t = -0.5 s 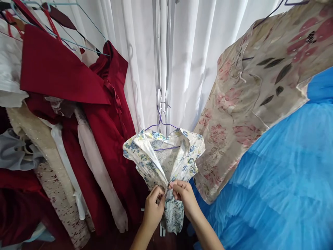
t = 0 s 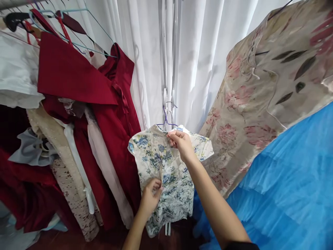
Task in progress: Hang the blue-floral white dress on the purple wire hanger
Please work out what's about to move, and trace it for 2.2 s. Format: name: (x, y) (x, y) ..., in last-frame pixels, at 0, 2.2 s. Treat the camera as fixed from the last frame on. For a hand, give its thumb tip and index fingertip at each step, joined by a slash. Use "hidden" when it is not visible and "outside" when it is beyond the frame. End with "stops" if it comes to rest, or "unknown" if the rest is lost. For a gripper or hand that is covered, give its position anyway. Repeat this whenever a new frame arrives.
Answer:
blue-floral white dress: (168, 175) (181, 177)
left hand: (162, 185)/(162, 184) (160, 172)/(156, 177)
right hand: (169, 133)/(169, 138) (189, 128)/(188, 129)

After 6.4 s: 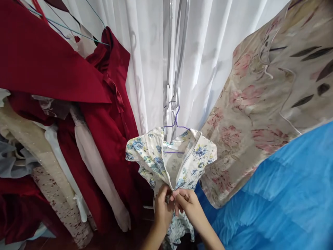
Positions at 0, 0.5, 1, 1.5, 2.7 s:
blue-floral white dress: (173, 181) (168, 175) (161, 175) (176, 197) (163, 193)
left hand: (175, 196)/(174, 195) (172, 200)/(172, 198) (152, 129)/(154, 130) (147, 167)/(149, 172) (131, 163)/(131, 166)
right hand: (174, 190)/(172, 203) (171, 135)/(169, 143) (171, 152)/(170, 162) (180, 189)/(185, 203) (189, 141)/(186, 137)

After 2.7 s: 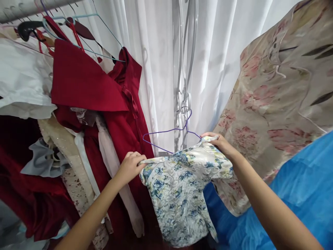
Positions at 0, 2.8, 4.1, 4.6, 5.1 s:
blue-floral white dress: (180, 191) (183, 186) (182, 177) (185, 174) (185, 170)
left hand: (148, 163)/(148, 165) (156, 191)/(169, 182) (182, 202)/(184, 204) (185, 142)/(188, 142) unknown
right hand: (203, 142)/(199, 138) (192, 192)/(192, 194) (182, 140)/(184, 147) (187, 145)/(190, 150) (185, 169)/(190, 175)

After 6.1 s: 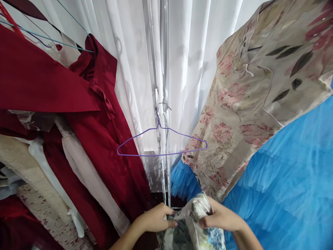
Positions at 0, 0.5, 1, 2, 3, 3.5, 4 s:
blue-floral white dress: (191, 228) (198, 188) (167, 175) (156, 183) (175, 209) (161, 196) (156, 187)
purple wire hanger: (160, 141) (160, 141) (160, 141) (149, 131) (180, 146) (161, 143) (164, 143)
left hand: (179, 230)/(175, 229) (166, 189)/(160, 195) (121, 159)/(124, 156) (132, 136)/(131, 139) unknown
right hand: (202, 227)/(195, 217) (199, 136)/(197, 137) (188, 142)/(183, 139) (194, 131)/(190, 137) (219, 157)/(216, 163) (205, 157)/(199, 153) (168, 185)/(169, 195)

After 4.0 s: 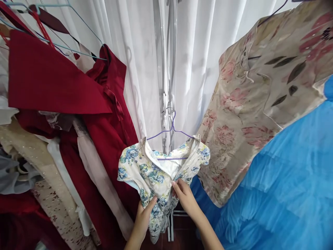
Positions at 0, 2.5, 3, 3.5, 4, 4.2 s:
blue-floral white dress: (162, 184) (189, 189) (200, 212) (209, 218) (178, 191) (167, 193)
right hand: (174, 182)/(175, 191) (198, 190)/(201, 196) (203, 230)/(197, 214) (211, 207)/(216, 208) (190, 143)/(190, 142) (190, 145)/(185, 139)

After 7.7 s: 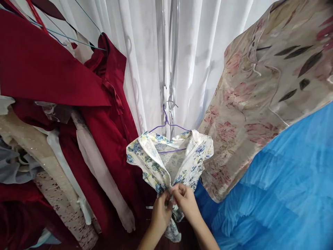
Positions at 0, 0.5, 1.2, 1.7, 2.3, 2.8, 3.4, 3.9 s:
blue-floral white dress: (169, 177) (167, 178) (168, 172) (175, 181) (189, 218) (208, 201) (189, 184) (174, 178)
left hand: (172, 200)/(174, 194) (171, 204)/(173, 202) (152, 131)/(155, 130) (145, 168)/(148, 170) (198, 200)/(201, 201) unknown
right hand: (170, 185)/(174, 195) (167, 136)/(166, 141) (168, 146)/(171, 153) (180, 186)/(184, 192) (188, 212)/(182, 206) (221, 171)/(226, 171) (196, 132)/(194, 131) (191, 135)/(183, 129)

